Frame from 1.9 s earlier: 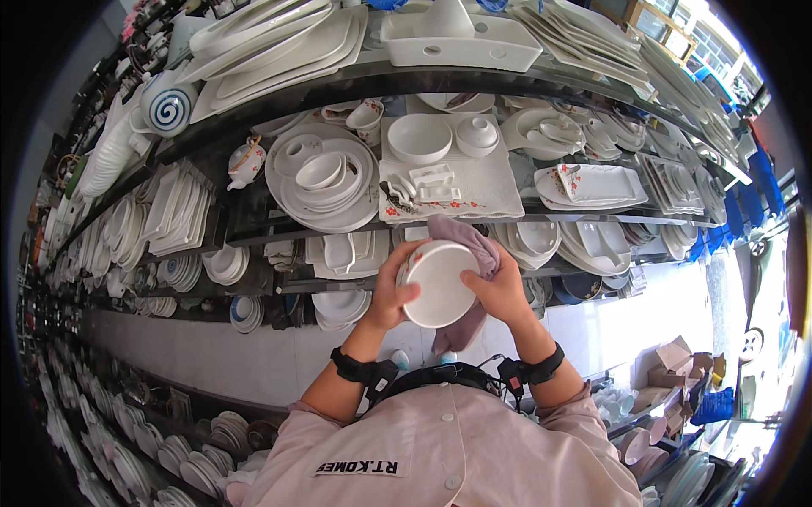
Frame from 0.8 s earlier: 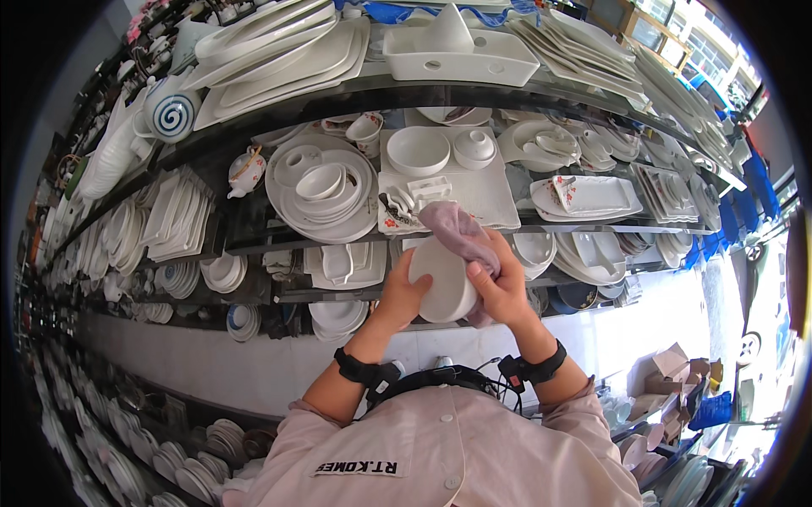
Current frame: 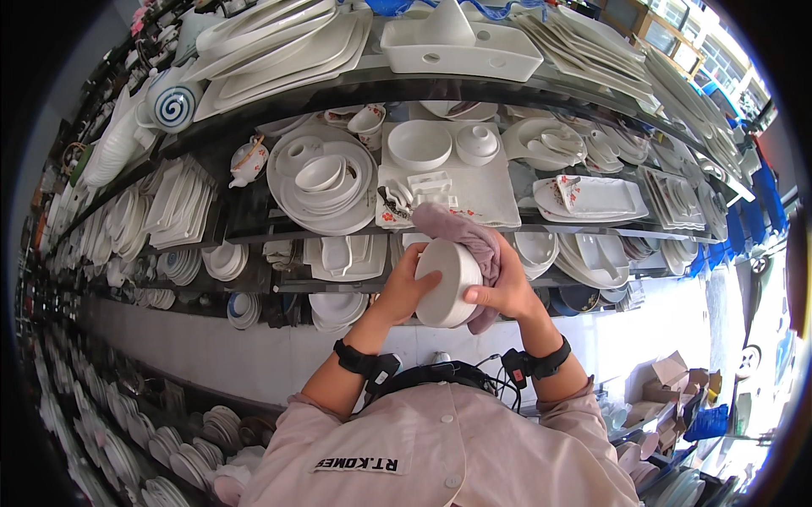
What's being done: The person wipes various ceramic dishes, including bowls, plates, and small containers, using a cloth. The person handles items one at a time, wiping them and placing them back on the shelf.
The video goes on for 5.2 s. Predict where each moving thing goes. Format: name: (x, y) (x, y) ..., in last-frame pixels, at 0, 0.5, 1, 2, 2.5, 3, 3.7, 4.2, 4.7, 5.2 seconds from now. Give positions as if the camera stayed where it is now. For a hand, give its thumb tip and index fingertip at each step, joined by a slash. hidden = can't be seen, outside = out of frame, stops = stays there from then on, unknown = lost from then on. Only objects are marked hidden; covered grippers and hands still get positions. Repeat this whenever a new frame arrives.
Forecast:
small white bowl with red flowers: (448, 283) (436, 247) (440, 288) (257, 297) (247, 255) (237, 231) (224, 223) (215, 215) (224, 217) (240, 214)
mauve cloth: (471, 245) (476, 231) (462, 246) (262, 262) (286, 256) (272, 222) (250, 235) (231, 215) (242, 216) (265, 237)
left hand: (438, 270)/(436, 250) (426, 269)/(418, 231) (414, 297)/(421, 251) (257, 310)/(248, 274) (261, 291)/(214, 246) (247, 261)/(218, 223) (225, 255)/(216, 206) (222, 247)/(218, 196) (235, 246)/(217, 195) (229, 220)/(227, 200)
right hand: (467, 289)/(464, 227) (444, 283)/(478, 231) (468, 272)/(455, 227) (256, 272)/(264, 252) (274, 242)/(280, 224) (266, 213)/(272, 203) (245, 207)/(255, 205) (216, 213)/(238, 202) (227, 218)/(250, 204) (262, 216)/(274, 208)

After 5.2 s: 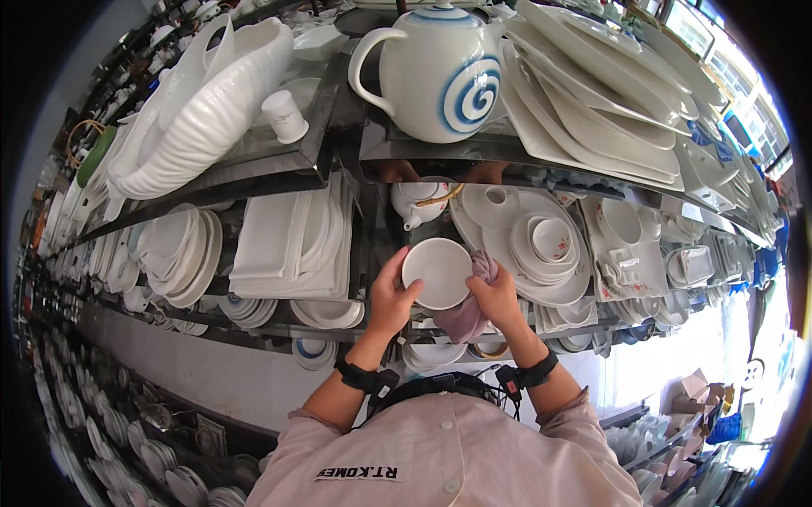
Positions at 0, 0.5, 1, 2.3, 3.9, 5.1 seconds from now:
small white bowl with red flowers: (438, 274) (434, 270) (434, 259) stops
large white bowl with red flowers: (619, 222) (619, 222) (619, 222) (619, 222) (612, 232) (631, 259)
mauve cloth: (469, 304) (459, 303) (460, 295) (624, 352) (637, 279) (677, 285)
left hand: (421, 281)/(407, 248) (413, 278)/(409, 247) (414, 265)/(409, 237) (589, 322)/(589, 318) (603, 237)/(582, 224) (611, 275)/(604, 256)
right hand: (470, 279)/(474, 266) (462, 276)/(467, 265) (462, 264)/(469, 258) (627, 344)/(625, 327) (635, 241)/(627, 229) (675, 284)/(676, 259)

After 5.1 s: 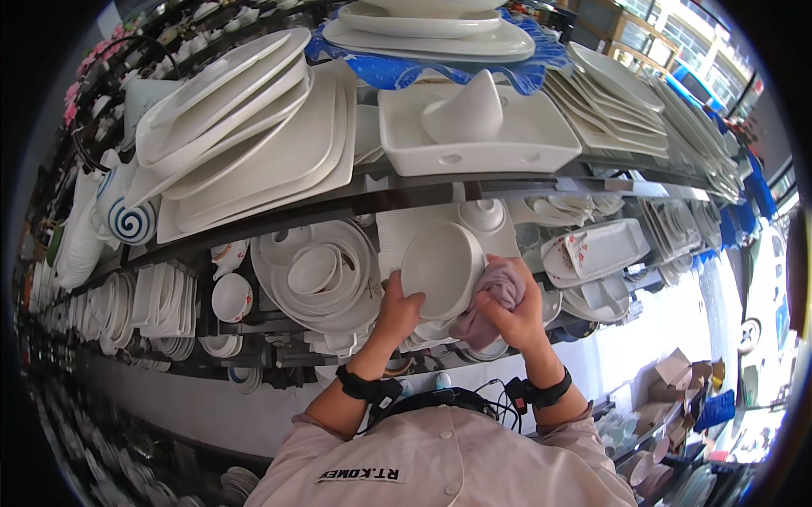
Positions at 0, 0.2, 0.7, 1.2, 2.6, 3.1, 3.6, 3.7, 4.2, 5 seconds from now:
large white bowl with red flowers: (441, 270) (453, 296) (468, 376) (516, 454) (415, 501) (362, 506) (348, 498) (344, 485) (334, 496) (344, 466)
mauve cloth: (490, 300) (518, 311) (511, 382) (559, 429) (489, 455) (442, 464) (430, 450) (434, 444) (401, 463) (408, 459)
left hand: (418, 292)/(415, 270) (429, 320)/(433, 295) (447, 369)/(451, 331) (468, 407)/(480, 378) (386, 468)/(385, 411) (348, 481)/(343, 417) (309, 472)/(322, 413) (318, 488)/(316, 415) (325, 465)/(336, 415) (339, 453)/(326, 404)
right hand: (480, 300)/(489, 262) (508, 321)/(547, 280) (485, 389)/(516, 357) (543, 441)/(545, 395) (472, 470)/(461, 433) (425, 473)/(414, 441) (415, 458)/(404, 428) (420, 443)/(419, 418) (383, 479)/(369, 417) (413, 422)/(386, 408)

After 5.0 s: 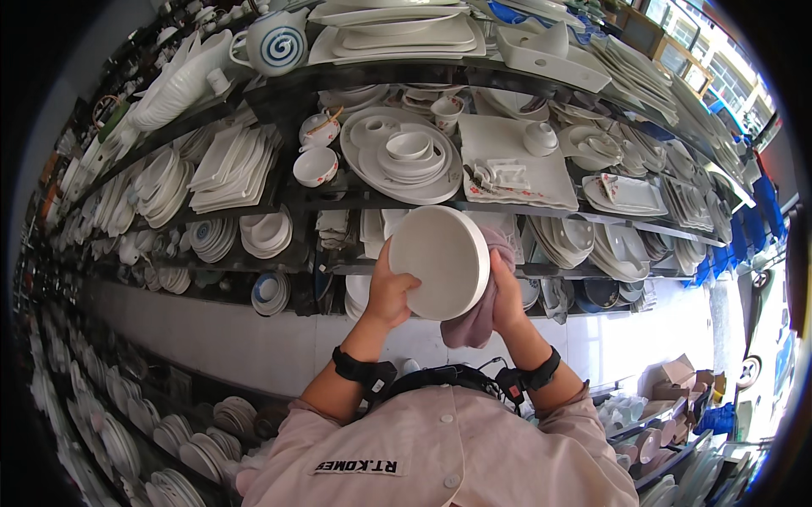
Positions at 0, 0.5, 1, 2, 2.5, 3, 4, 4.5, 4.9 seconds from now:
large white bowl with red flowers: (439, 262) (432, 273) (425, 273) (463, 254) (444, 264) (429, 269) (438, 275) (436, 276) (437, 288)
mauve cloth: (481, 304) (478, 277) (476, 287) (523, 256) (504, 255) (477, 249) (468, 326) (456, 318) (478, 302)
left hand: (415, 283)/(413, 232) (434, 262)/(426, 245) (419, 257)/(431, 252) (429, 258)/(419, 231) (378, 283)/(430, 244) (367, 251)/(426, 239) (402, 269)/(424, 239) (408, 269)/(424, 237) (418, 286)/(434, 244)
right hand: (496, 250)/(468, 245) (467, 274)/(463, 247) (466, 287)/(464, 261) (501, 266)/(500, 218) (483, 269)/(481, 227) (458, 270)/(479, 230) (448, 319)/(430, 296) (450, 324)/(431, 302) (462, 267)/(459, 263)

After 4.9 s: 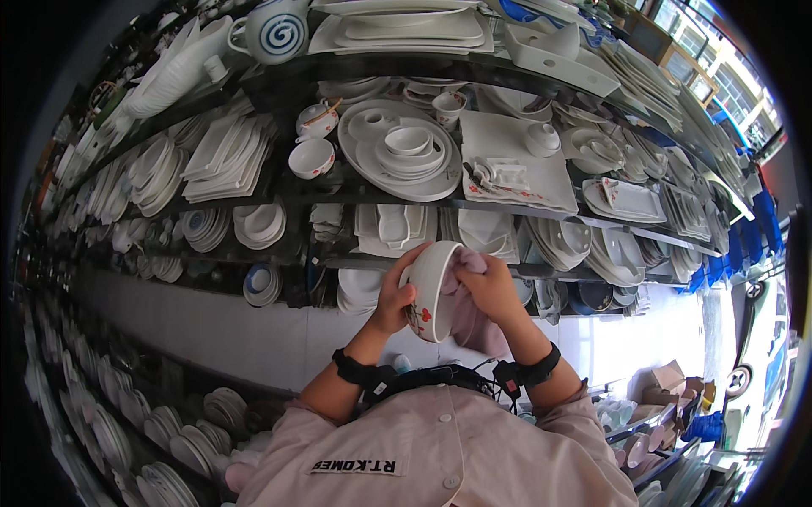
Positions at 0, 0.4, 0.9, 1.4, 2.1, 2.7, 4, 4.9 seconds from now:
small white bowl with red flowers: (311, 158) (311, 158) (311, 158) (311, 158) (311, 158) (311, 158) (311, 158) (328, 162)
large white bowl with red flowers: (431, 290) (434, 284) (447, 293) (461, 276) (442, 291) (278, 273) (287, 197) (280, 191)
mauve cloth: (472, 304) (463, 307) (485, 264) (486, 324) (486, 271) (323, 244) (347, 231) (337, 197)
left hand: (411, 288)/(429, 244) (430, 289)/(432, 236) (429, 273)/(449, 250) (433, 256)/(449, 234) (396, 285)/(422, 254) (238, 289)/(252, 253) (267, 212)/(274, 190) (259, 198)/(267, 187)
right hand: (456, 269)/(454, 264) (447, 306)/(436, 277) (468, 280)/(463, 269) (475, 319)/(466, 298) (471, 289)/(470, 253) (318, 263)/(318, 232) (334, 177)/(353, 181) (339, 161)/(336, 157)

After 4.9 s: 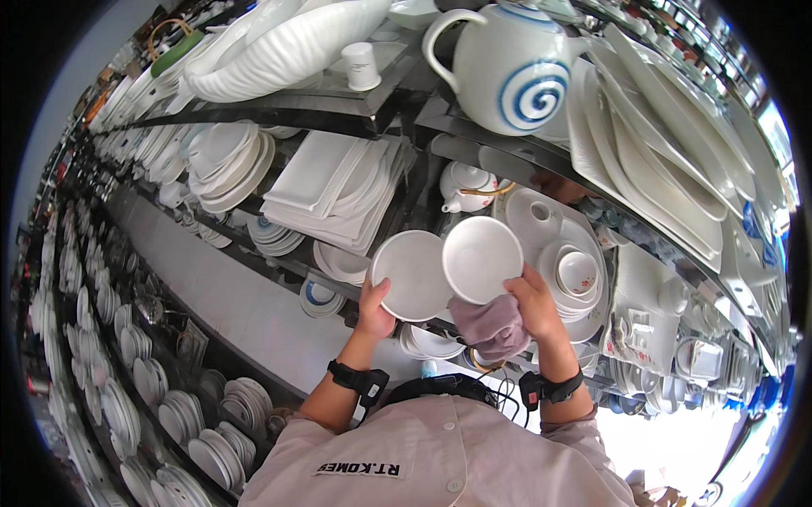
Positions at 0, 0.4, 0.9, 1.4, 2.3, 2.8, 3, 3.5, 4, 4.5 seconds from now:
small white bowl with red flowers: (482, 260) (460, 286) (449, 344) (459, 390) (544, 453) (575, 466) (581, 471) (583, 464) (586, 467) (594, 428)
large white bowl with red flowers: (412, 275) (444, 286) (442, 343) (450, 391) (539, 457) (579, 471) (581, 470) (586, 467) (592, 450) (598, 431)
mauve cloth: (491, 326) (483, 350) (463, 406) (455, 455) (526, 505) outside outside outside outside (584, 479)
left hand: (385, 282)/(392, 256) (408, 282)/(429, 264) (394, 327)/(432, 316) (414, 373)/(445, 362) (527, 439)/(549, 428) (570, 461)/(584, 446) unknown
right hand: (507, 281)/(500, 267) (491, 309)/(492, 288) (478, 370)/(477, 354) (478, 428)/(488, 409) (563, 489)/(566, 477) (594, 497)/(591, 493) (596, 499)/(596, 490) (599, 501)/(605, 492) (601, 495)/(609, 480) (613, 464)/(622, 444)

